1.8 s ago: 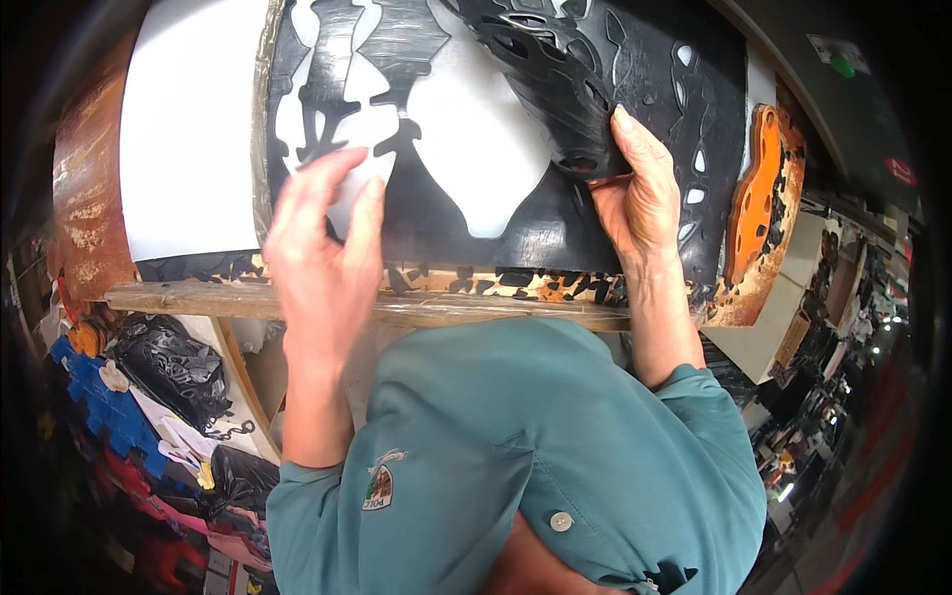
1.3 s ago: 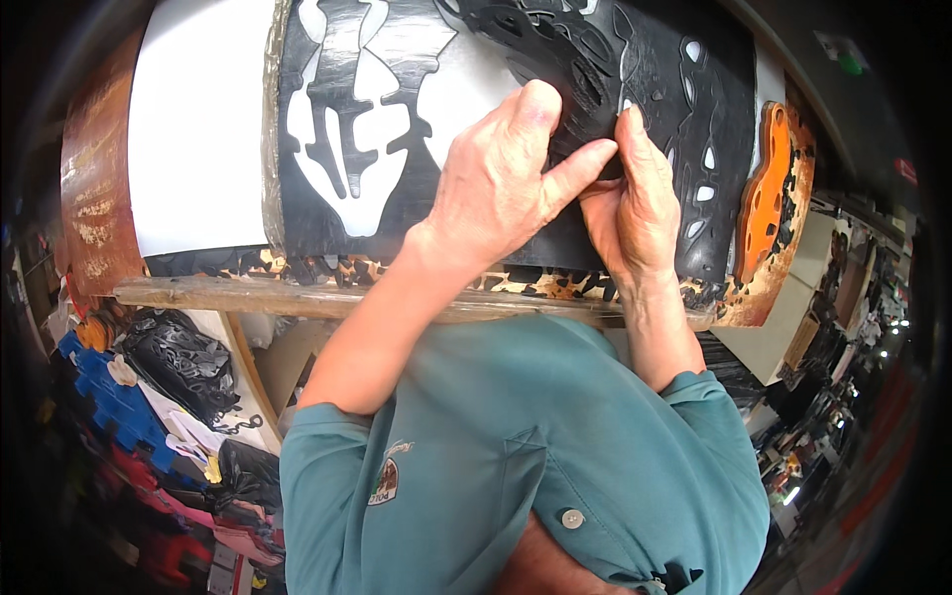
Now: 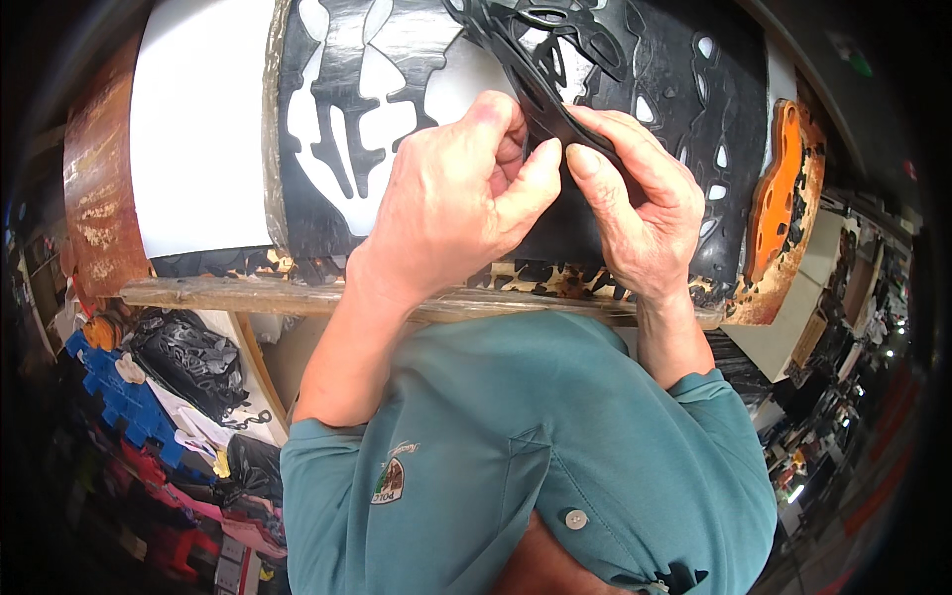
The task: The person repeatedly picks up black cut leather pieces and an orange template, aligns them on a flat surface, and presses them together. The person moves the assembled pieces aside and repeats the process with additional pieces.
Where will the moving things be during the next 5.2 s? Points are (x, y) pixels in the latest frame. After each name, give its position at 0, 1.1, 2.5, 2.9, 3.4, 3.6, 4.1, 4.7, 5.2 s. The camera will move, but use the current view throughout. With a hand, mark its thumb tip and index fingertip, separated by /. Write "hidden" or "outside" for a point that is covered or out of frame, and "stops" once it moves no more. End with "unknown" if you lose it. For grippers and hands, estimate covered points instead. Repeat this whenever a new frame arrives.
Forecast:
stack of black cut leather pieces: (550, 82) (544, 81) (662, 146) (699, 122) (699, 129) (681, 133) (679, 132) (850, 238) (723, 175)
large black leather sheet: (424, 89) (424, 89) (424, 89) (424, 89) (424, 89) (424, 89) (424, 89) (542, 131) (592, 121)
left hand: (550, 158)/(521, 135) (502, 107)/(493, 115) (521, 213)/(523, 192) (623, 237)/(608, 215) (690, 205)/(658, 180) (668, 174)/(648, 175) (661, 143)/(643, 158) (375, 17)/(395, 49) (633, 265)/(645, 224)
right hand: (565, 152)/(564, 108) (570, 126)/(561, 91) (606, 234)/(624, 194) (724, 196)/(709, 163) (711, 192)/(694, 159) (692, 185)/(680, 157) (692, 176)/(685, 148) (879, 294)/(882, 282) (688, 232)/(707, 211)

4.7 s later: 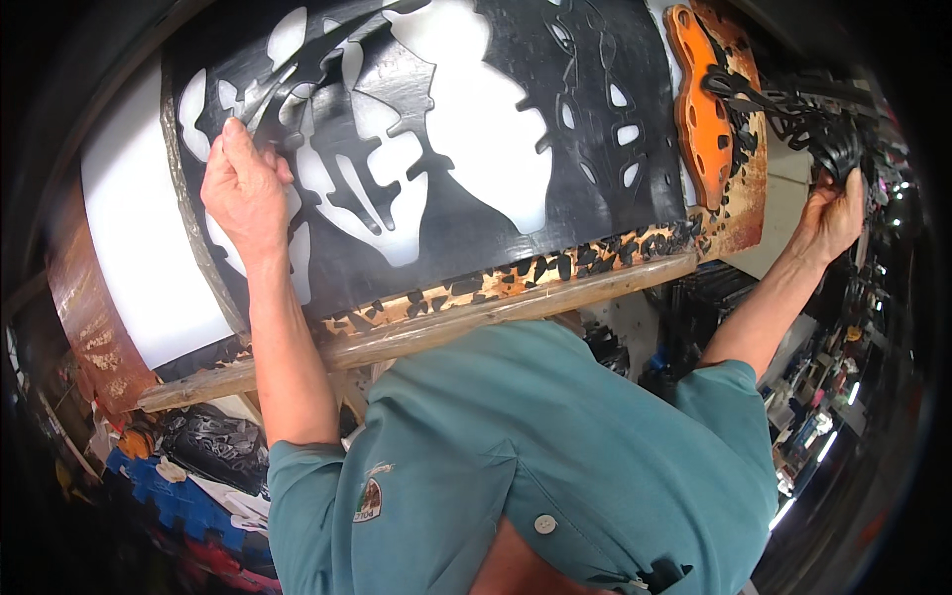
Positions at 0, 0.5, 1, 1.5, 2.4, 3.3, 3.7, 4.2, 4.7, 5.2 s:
stack of black cut leather pieces: (803, 122) (629, 113) (630, 101) (627, 106) (649, 105) (665, 100) (649, 105) (641, 104) (630, 97) (631, 101)
large black leather sheet: (431, 149) (481, 117) stops
left hand: (236, 123)/(267, 138) (548, 245)/(546, 200) (578, 174)/(557, 182) (582, 171)/(560, 188) (537, 153)/(533, 159) (672, 155)/(645, 137) (624, 148)/(617, 141) (648, 155)/(614, 161) (604, 150)/(592, 158) (638, 163)/(607, 165)
right hand: (856, 169)/(854, 155) (616, 186)/(625, 157) (618, 172)/(619, 151) (611, 179)/(617, 155) (676, 140)/(659, 131) (707, 128)/(682, 139) (689, 133)/(655, 149) (668, 145)/(645, 145) (649, 152)/(634, 147) (669, 132)/(643, 142)

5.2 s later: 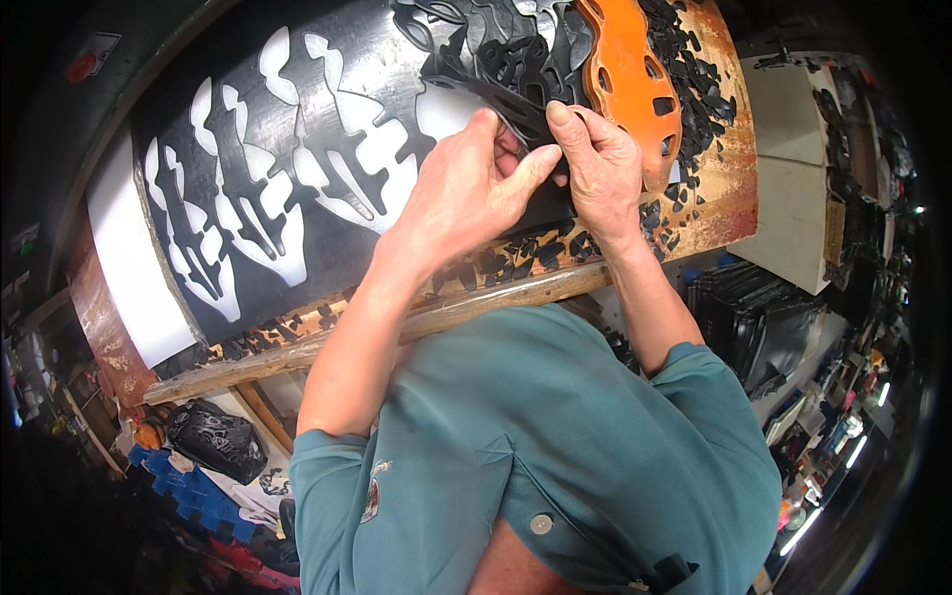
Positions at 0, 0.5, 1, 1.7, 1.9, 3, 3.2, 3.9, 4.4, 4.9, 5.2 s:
stack of black cut leather pieces: (506, 82) (543, 79) (802, 40) (348, 157) (346, 210) (189, 385) (127, 430) (79, 416) (129, 315) (110, 332) (110, 332)
orange cutting template: (634, 86) (634, 86) (634, 86) (634, 86) (634, 86) (634, 86) (634, 86) (634, 86) (634, 86) (634, 86) (632, 67)
large black leather sheet: (387, 134) (387, 129) (384, 138) (281, 177) (281, 177) (281, 177) (281, 177) (281, 177) (281, 177) (281, 177) (317, 139)
left hand: (528, 151)/(499, 159) (456, 124)/(461, 128) (344, 138)/(364, 156) (347, 235)/(387, 230) (326, 273)/(361, 247) (166, 411)/(168, 379) (115, 474)/(109, 456) (80, 457)/(77, 442) (129, 358)/(135, 349) (373, 314)/(344, 237) (366, 260)/(370, 219)
right hand: (550, 105)/(534, 125) (612, 68)/(590, 85) (860, 85)/(851, 80) (381, 297)/(376, 267) (403, 293)/(396, 261) (425, 117)/(415, 132) (428, 109)/(429, 117) (437, 94)/(456, 99) (413, 126)/(426, 137) (423, 117)/(429, 124) (628, 106)/(684, 76)

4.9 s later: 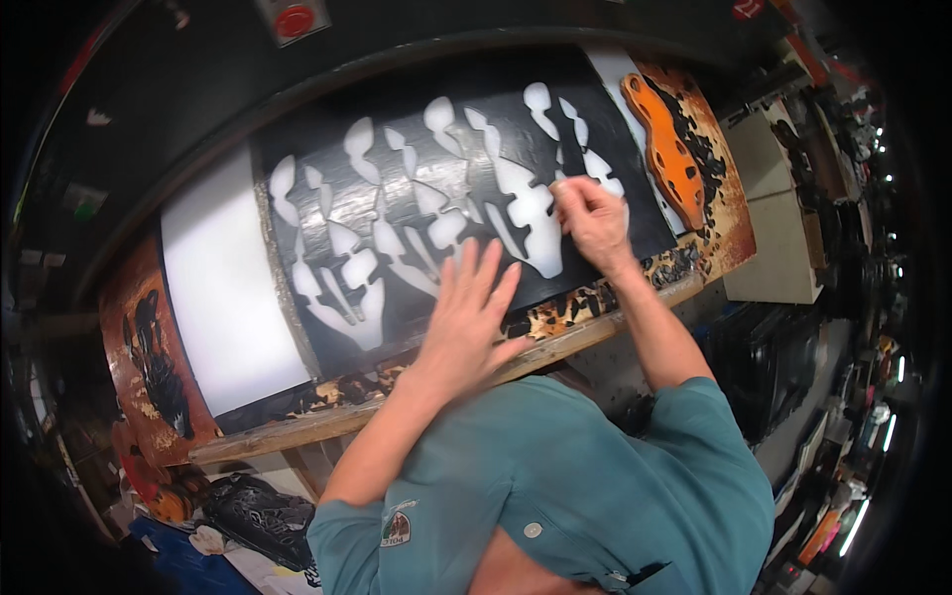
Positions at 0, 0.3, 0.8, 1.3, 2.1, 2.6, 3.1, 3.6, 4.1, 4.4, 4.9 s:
orange cutting template: (669, 156) (661, 149) (651, 140) (686, 152) (679, 141) (636, 139) (601, 159) (611, 170) stops
large black leather sheet: (446, 208) (474, 195) (503, 216) (522, 208) stops
pile of small black leather scraps: (702, 149) (702, 149) (702, 149) (702, 149) (702, 149) (702, 149) (702, 149) (686, 134) (698, 173) (681, 155) (711, 186)
left hand: (522, 341)/(516, 267) (507, 300)/(522, 260) (521, 417)/(537, 375) (569, 425)/(549, 393) (407, 251)/(391, 215) (403, 251)/(387, 216) (399, 248)/(382, 215) (397, 252)/(386, 218) (621, 214)/(613, 176) (684, 194)/(675, 150) (672, 182)/(663, 149)
right hand: (559, 185)/(556, 192) (662, 178)/(690, 150) (642, 194)/(668, 139) (690, 176)/(678, 140) (684, 144)/(668, 144) (624, 195)/(647, 148) (589, 220)/(610, 168) (677, 161)/(675, 142) (645, 119)/(638, 97) (644, 84)/(630, 82) (675, 163)/(664, 150)

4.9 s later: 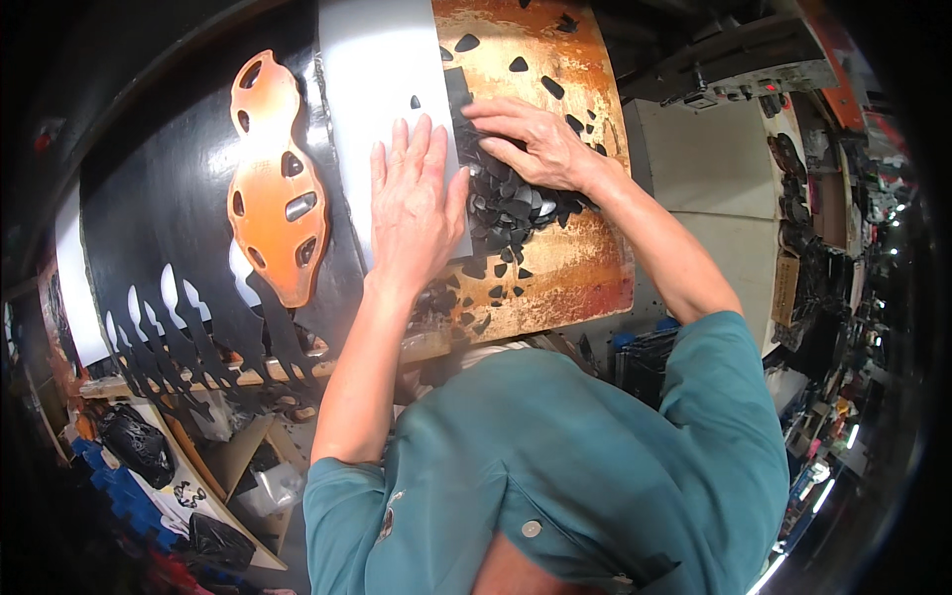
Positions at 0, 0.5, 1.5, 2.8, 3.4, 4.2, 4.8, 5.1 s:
pile of small black leather scraps: (518, 193) (534, 211) (605, 217) hidden hidden hidden hidden hidden
white sack: hidden hidden (623, 194) (623, 194) (579, 176) (586, 174) hidden hidden
left hand: (456, 178)/(437, 126) (532, 269)/(505, 218) (580, 231)/(504, 214) (607, 162)/(587, 116) (514, 168)/(501, 130) (521, 168)/(510, 133) (551, 319)/(550, 310) (318, 338)/(297, 316)
right hand: (486, 146)/(475, 125) (488, 189)/(473, 166) (495, 173)/(473, 144) (621, 106)/(612, 94) (572, 167)/(569, 167) (527, 204)/(522, 209) (511, 146)/(507, 117) (286, 246)/(299, 147)

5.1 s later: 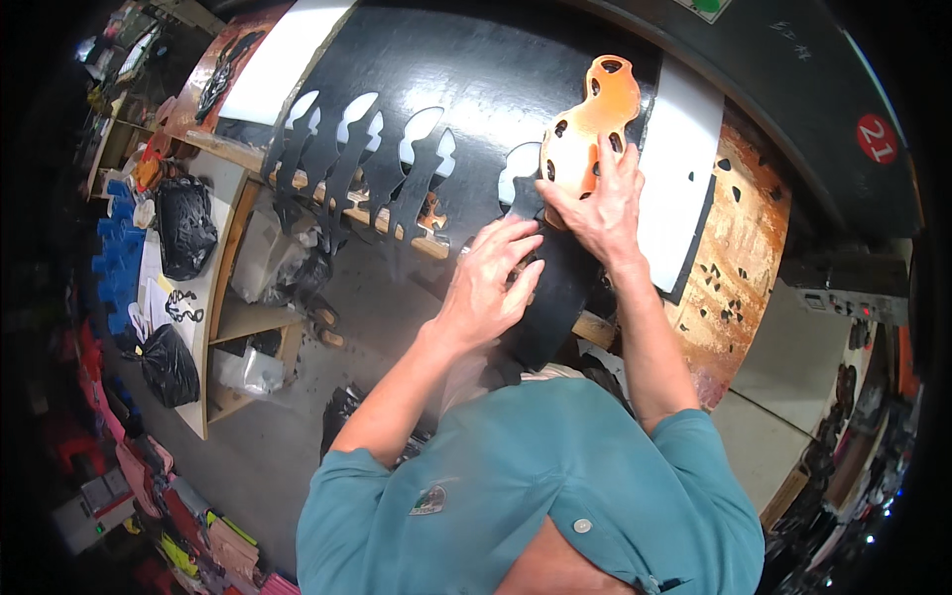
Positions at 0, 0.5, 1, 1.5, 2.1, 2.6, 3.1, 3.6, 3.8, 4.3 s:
orange cutting template: (588, 137) (592, 127) (596, 132) (545, 102) (414, 33) (392, 44) (389, 46) (369, 64) stops
large black leather sheet: (454, 126) (461, 123) (449, 120) (449, 104) (479, 57) (479, 101) stops
sliding wooden press table with white cutting board: (312, 186) (312, 186) (312, 186) (312, 186) (312, 186) (312, 186) (312, 186) (387, 210) (394, 188) (390, 161)
left hand: (535, 265)/(540, 236) (388, 93)/(372, 72) (389, 79)/(368, 52) (360, 78)/(361, 51) (359, 84)/(357, 49) (364, 84)/(369, 59) (364, 83)/(372, 60) (342, 155)/(335, 148) (347, 148)/(334, 151) (346, 129)/(338, 131)
right hand: (547, 188)/(606, 138) (553, 188)/(596, 139) (577, 180)/(624, 144) (520, 172)/(569, 120) (395, 96)/(444, 51) (387, 99)/(420, 37) (386, 127)/(422, 50) (428, 108)/(437, 98) (489, 89)/(491, 94) (525, 159)/(524, 169)

